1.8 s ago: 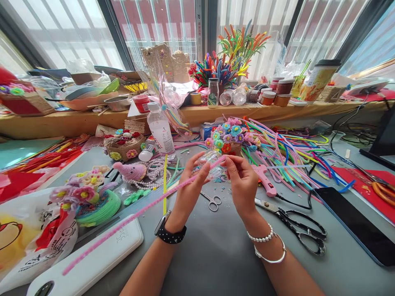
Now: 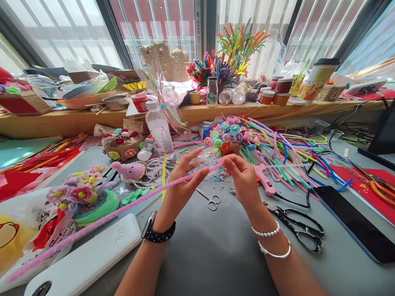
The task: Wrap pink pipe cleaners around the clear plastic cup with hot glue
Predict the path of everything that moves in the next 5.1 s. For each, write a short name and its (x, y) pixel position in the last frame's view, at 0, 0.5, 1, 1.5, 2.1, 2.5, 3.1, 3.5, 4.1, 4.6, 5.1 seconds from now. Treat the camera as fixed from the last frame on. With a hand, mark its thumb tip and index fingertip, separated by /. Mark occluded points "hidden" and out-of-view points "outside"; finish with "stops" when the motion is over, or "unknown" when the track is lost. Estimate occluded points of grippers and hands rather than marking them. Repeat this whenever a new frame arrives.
pink pipe cleaner: (127, 207) (128, 196) (133, 185) (141, 178) (137, 178) (142, 194) (145, 184) (139, 191) (125, 196) stops
left hand: (208, 169)/(201, 149) (209, 165)/(205, 151) (206, 163)/(206, 152) (198, 159)/(200, 153) (202, 162)/(200, 149) (205, 168)/(201, 145) (207, 177)/(204, 147) (209, 184)/(207, 146) (215, 182)/(207, 146) stops
right hand: (224, 159)/(220, 163) (223, 159)/(221, 168) (220, 162)/(220, 172) (225, 157)/(224, 168) (222, 158)/(220, 165) (221, 169)/(221, 169) (226, 177)/(222, 176) (224, 181)/(222, 181) (221, 182)/(219, 180) stops

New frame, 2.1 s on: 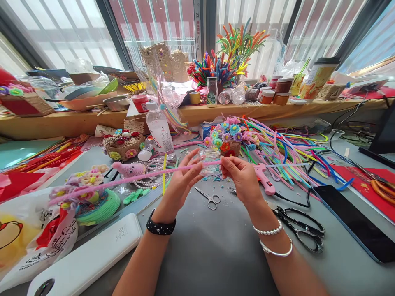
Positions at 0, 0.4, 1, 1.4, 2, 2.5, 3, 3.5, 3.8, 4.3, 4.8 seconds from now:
pink pipe cleaner: (137, 178) (142, 193) (146, 183) (139, 191) (126, 195) (127, 196) (127, 196) (127, 196) (125, 200) (128, 213) (127, 214)
left hand: (201, 162)/(200, 149) (205, 168)/(201, 145) (207, 177)/(204, 147) (208, 184)/(206, 146) (214, 181)/(206, 146) stops
right hand: (221, 158)/(220, 165) (221, 169)/(220, 168) (225, 177)/(222, 175) (223, 181)/(221, 180) (221, 181)/(218, 180) (221, 181)/(218, 181) (221, 181)/(218, 181) (221, 180)/(218, 181) (221, 181)/(218, 181) (221, 181)/(221, 177) (222, 181)/(220, 177)

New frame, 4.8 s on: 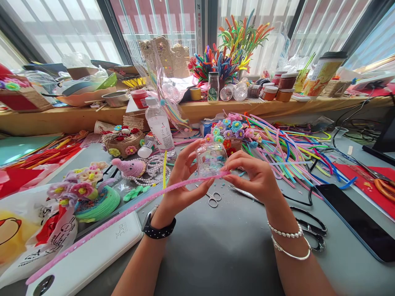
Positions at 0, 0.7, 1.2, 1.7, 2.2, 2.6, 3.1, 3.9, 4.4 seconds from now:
pink pipe cleaner: (125, 212) (124, 191) (132, 176) (126, 174) (127, 174) (132, 175) (124, 176) (136, 173) (128, 165)
left hand: (215, 181)/(202, 142) (213, 174)/(206, 144) (213, 170)/(207, 149) (212, 171)/(207, 150) (210, 172)/(206, 150) (207, 171)/(206, 150) (209, 171)/(207, 155) (206, 168)/(208, 155) (212, 171)/(207, 154)
right hand: (223, 179)/(222, 175) (222, 175)/(220, 175) (219, 174)/(219, 177) stops

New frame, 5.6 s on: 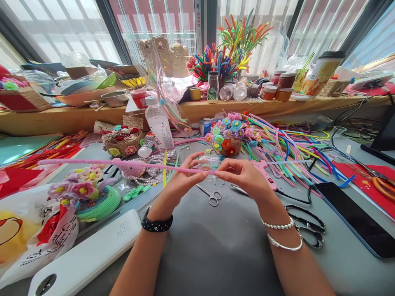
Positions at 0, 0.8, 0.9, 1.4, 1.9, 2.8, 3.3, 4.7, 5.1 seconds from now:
pink pipe cleaner: (130, 164) (120, 205) (119, 207) (117, 214) (117, 215) (136, 174) (148, 166) (211, 219) (212, 220)
left hand: (212, 171)/(205, 155) (211, 174)/(201, 142) (211, 175)/(201, 142) (212, 177)/(202, 142) (213, 178)/(205, 144) (205, 163)/(201, 146) (199, 157)/(203, 148) (214, 166)/(209, 157) (210, 161)/(204, 152)
right hand: (214, 174)/(218, 178) (216, 176)/(218, 174) (217, 177)/(218, 175) (216, 177)/(216, 177) (217, 178)/(219, 179) (219, 164)/(219, 170) (226, 158)/(224, 164) (231, 153)/(224, 155) (231, 156)/(221, 155)

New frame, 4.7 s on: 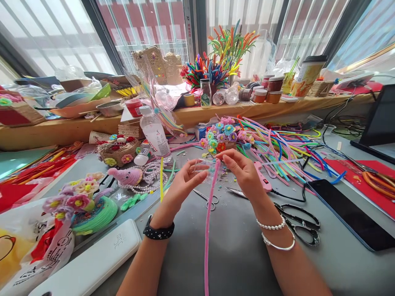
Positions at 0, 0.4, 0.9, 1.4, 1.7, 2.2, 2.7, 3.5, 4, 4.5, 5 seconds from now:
clear plastic cup: (208, 167) (206, 167) (207, 163) (206, 166) (206, 168) (208, 168) (207, 172) (216, 190) (217, 191) (213, 179) (203, 168)
pink pipe cleaner: (207, 224) (209, 224) (206, 221) (199, 225) (199, 225) (193, 226) (176, 227) (177, 231) (174, 233) (182, 230) (190, 227)
left hand: (209, 170)/(205, 162) (204, 166)/(200, 157) (192, 160)/(204, 153) (187, 165)/(191, 149) (194, 169)/(199, 157) (194, 164)/(194, 149) (196, 163)/(210, 161) (212, 177)/(224, 174) (211, 178)/(225, 175) (209, 174)/(211, 167) (209, 174)/(198, 158)
right hand: (224, 157)/(217, 160) (224, 161)/(215, 160) (208, 182)/(210, 147) (210, 175)/(208, 154) (209, 178)/(204, 158) (208, 177)/(208, 158) (211, 184)/(211, 162) (216, 174)/(216, 175) (216, 177)/(216, 178) (220, 168)/(218, 166) (217, 170)/(212, 160)

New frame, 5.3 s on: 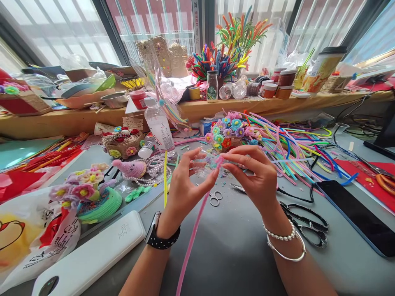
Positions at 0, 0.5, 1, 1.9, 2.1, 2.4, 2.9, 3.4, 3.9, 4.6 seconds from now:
clear plastic cup: (207, 163) (208, 164) (209, 168) (209, 168) (209, 168) (210, 171) (213, 175) (214, 171) (214, 170) (216, 165)
pink pipe cleaner: (196, 225) (192, 228) (189, 230) (186, 228) (184, 229) (180, 230) (181, 235) (186, 231) (188, 231) (207, 224)
left hand: (217, 173)/(204, 150) (218, 176)/(204, 150) (218, 178)/(207, 151) (218, 179)/(207, 150) (218, 178)/(206, 149) (217, 183)/(210, 152) (221, 188)/(214, 158) (221, 185)/(212, 156) (223, 182)/(213, 156) (214, 162)/(213, 152)
right hand: (225, 164)/(221, 157) (223, 166)/(221, 162) (224, 168)/(225, 170) (225, 175)/(227, 169) (226, 174)/(229, 169) (224, 177)/(225, 177) (227, 183)/(230, 186) (236, 174)/(227, 174) (230, 168)/(231, 175) (229, 154)/(229, 164)

